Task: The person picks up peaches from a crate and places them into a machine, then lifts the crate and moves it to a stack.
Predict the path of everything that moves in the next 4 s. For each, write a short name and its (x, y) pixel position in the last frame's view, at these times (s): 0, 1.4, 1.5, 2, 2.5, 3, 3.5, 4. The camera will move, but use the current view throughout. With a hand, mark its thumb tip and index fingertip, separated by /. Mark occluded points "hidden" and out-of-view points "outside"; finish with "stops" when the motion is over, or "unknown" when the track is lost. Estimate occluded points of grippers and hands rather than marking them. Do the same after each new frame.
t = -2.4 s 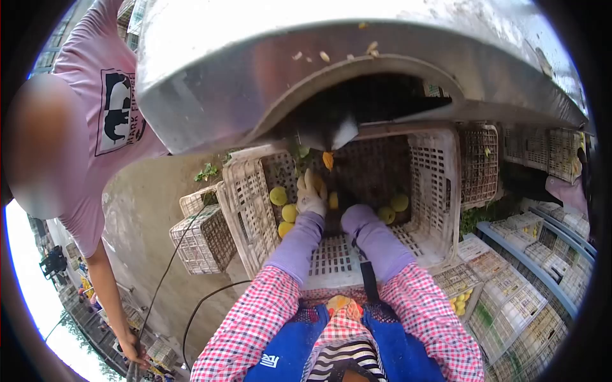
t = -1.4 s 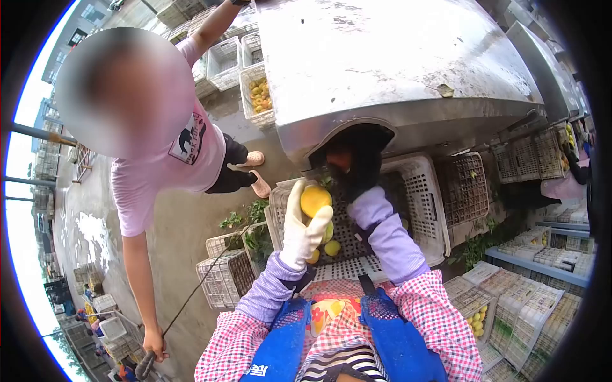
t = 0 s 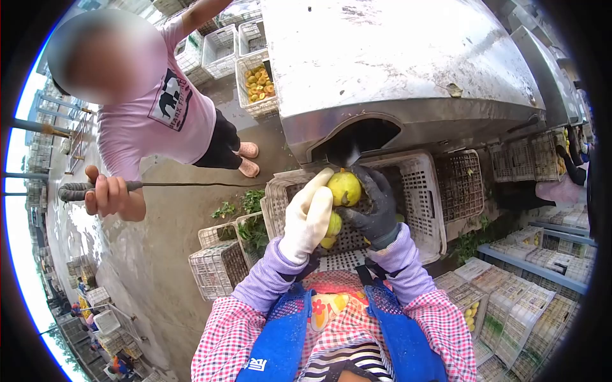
yellow peach with dark spot: (383, 231) (383, 231) (383, 231) (383, 231) (369, 232) (356, 221) (339, 171) hidden
green peach: (298, 218) (298, 218) (298, 218) (298, 218) (300, 215) (329, 211) (301, 177) (310, 191)
yellow peach: (309, 232) (309, 232) (309, 232) (309, 232) (319, 233) (334, 235) (322, 208) (318, 227)
left hand: (325, 191)/(327, 173) (311, 198)/(319, 185) (314, 197)/(325, 187) (285, 211)/(286, 204) (318, 219)/(302, 207) (336, 214)/(325, 197) (314, 180)/(292, 162) (313, 201)/(301, 176)
right hand: (339, 209)/(355, 168) (325, 236)/(332, 198) (325, 235)/(338, 193) (324, 144)/(337, 127) (364, 229)/(367, 217) (354, 240)/(349, 205) (321, 183)/(349, 148) (330, 158)/(342, 128)

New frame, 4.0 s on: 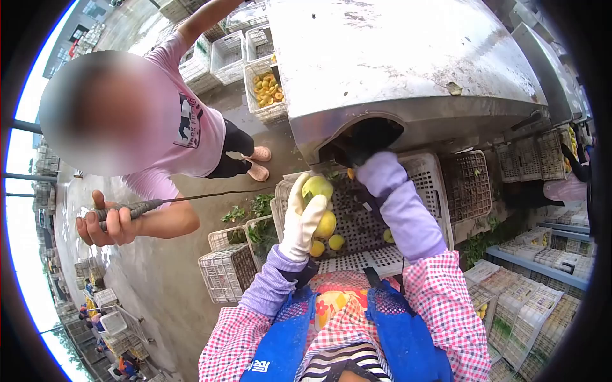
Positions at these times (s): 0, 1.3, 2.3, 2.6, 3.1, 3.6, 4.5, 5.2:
yellow peach: (325, 224) (323, 201) hidden hidden hidden hidden hidden hidden
blemished orange-yellow peach: (317, 248) (317, 248) (329, 249) (331, 249) (334, 238) (340, 203) (339, 227) (339, 227)
yellow-green peach: (337, 243) (337, 243) (337, 243) (337, 243) (378, 227) (370, 201) (347, 197) (344, 141)
left hand: (321, 199)/(308, 176) (308, 186)/(320, 175) (340, 242)/(327, 221) (337, 247)/(341, 227) (328, 241)/(336, 221) (353, 213)/(341, 190) (338, 196)/(326, 172) (325, 195)/(322, 188)
right hand: (336, 159)/(347, 129) (322, 222)/(329, 179) (378, 184)/(381, 169) (384, 228)/(387, 219) (383, 232)/(382, 219) (365, 217)/(372, 186) (340, 218)/(347, 178) (335, 148)/(347, 130)

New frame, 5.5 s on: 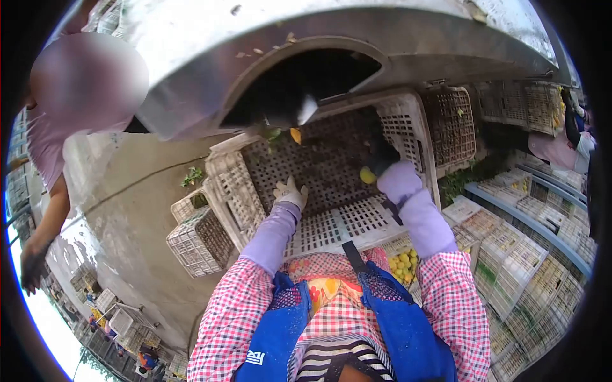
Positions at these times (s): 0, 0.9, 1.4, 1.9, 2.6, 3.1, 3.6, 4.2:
white plastic crate, nearly empty: (323, 174) (323, 174) (323, 174) (323, 174) (258, 213) (140, 211) hidden hidden
blemished orange-yellow peach: (291, 221) (293, 240) (266, 203) (292, 191) hidden hidden hidden hidden
yellow-green peach: (368, 175) (304, 213) hidden hidden hidden hidden hidden hidden
left hand: (304, 188)/(289, 178) (272, 187)/(309, 183) (228, 174)/(263, 157) (245, 187)/(254, 140) (190, 242)/(192, 237) (159, 225)/(155, 221) (293, 187)/(289, 182) (301, 150)/(302, 143)
right hand: (362, 154)/(366, 135) (286, 240)/(314, 172) (262, 155)/(274, 74) (275, 220)/(298, 157) (341, 167)/(341, 160) (358, 202)/(359, 200) (384, 250)/(382, 252) (432, 339)/(421, 344)

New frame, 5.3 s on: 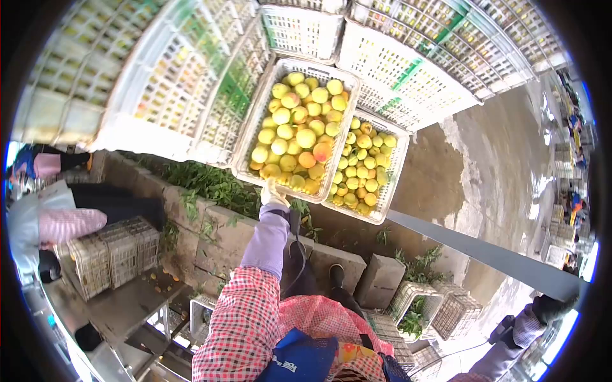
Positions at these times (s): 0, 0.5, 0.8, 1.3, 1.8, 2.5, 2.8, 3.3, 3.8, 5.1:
white crate full of peaches: (297, 129) (303, 135) (285, 186) (266, 211) (267, 217) (273, 252) (269, 274) (269, 332) outside outside
left hand: (270, 177)/(271, 179) (280, 186)/(281, 191) (261, 235)/(262, 241) (225, 250)/(236, 252) (220, 247)/(227, 250) (207, 283)/(214, 284) (205, 334)/(212, 334) outside outside outside

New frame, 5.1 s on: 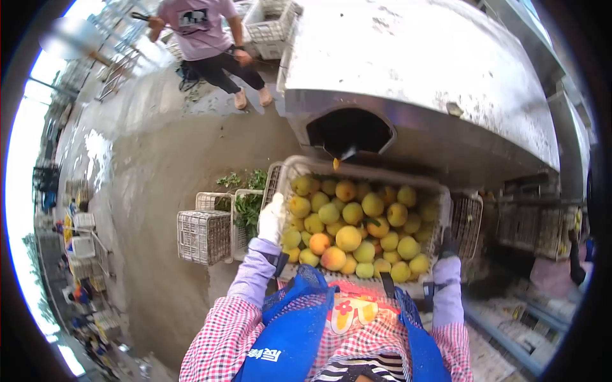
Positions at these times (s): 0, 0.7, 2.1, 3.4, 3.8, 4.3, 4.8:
white crate full of peaches: (358, 225) (333, 210) stops
yellow peach: hidden (368, 201) (337, 125) hidden hidden hidden hidden
yellow peach with pink blush: (348, 238) (348, 238) (295, 200) hidden hidden hidden hidden
pale green peach: hidden hidden hidden (339, 189) (324, 196) (333, 152) hidden
yellow-green peach: hidden hidden hidden hidden (294, 207) (295, 201) (316, 181)
left hand: (278, 194)/(286, 208) (303, 217)/(304, 202) (281, 180)/(300, 182) (308, 205)/(312, 184) (309, 195)/(319, 193) (296, 170)/(309, 168) (317, 198)/(321, 162)
right hand: (445, 225)/(439, 230) (368, 215)/(371, 192) (315, 141)/(342, 126) (337, 187)/(348, 168) (320, 213)/(331, 185) (319, 160)/(343, 141) (302, 191)/(329, 166)

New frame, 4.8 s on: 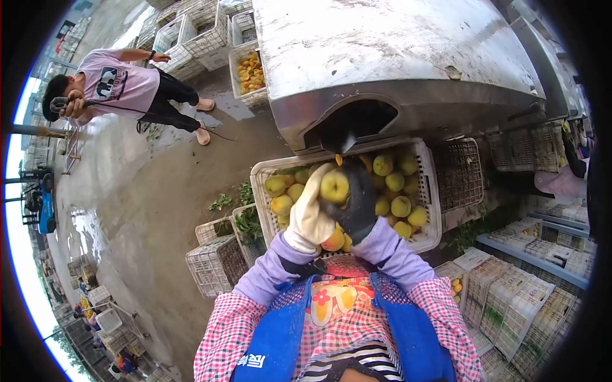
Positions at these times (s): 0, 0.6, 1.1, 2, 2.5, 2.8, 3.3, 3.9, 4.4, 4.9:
yellow peach with pink blush: hidden (320, 174) (335, 220) (328, 192) (333, 121) hidden hidden hidden hidden hidden
large orange-yellow peach: hidden hidden hidden hidden hidden (361, 195) (345, 197) (342, 181) (335, 122) hidden
large yellow peach: hidden hidden hidden hidden hidden hidden (327, 226) (324, 213) (323, 189) (335, 170)
left hand: (344, 206)/(334, 166) (332, 174)/(307, 159) (344, 214)/(345, 188) (313, 172)/(340, 164) (319, 184)/(318, 169) (336, 250)/(350, 235) (325, 197)/(339, 186) (321, 182)/(334, 169) (302, 165)/(324, 162) (308, 177)/(313, 153)
right hand: (320, 202)/(341, 166) (332, 203)/(336, 184) (345, 217)/(359, 178) (319, 214)/(341, 170) (317, 135)/(336, 109) (358, 204)/(356, 178) (342, 225)/(352, 180) (331, 208)/(350, 159) (316, 142)/(338, 116) (318, 185)/(347, 145)

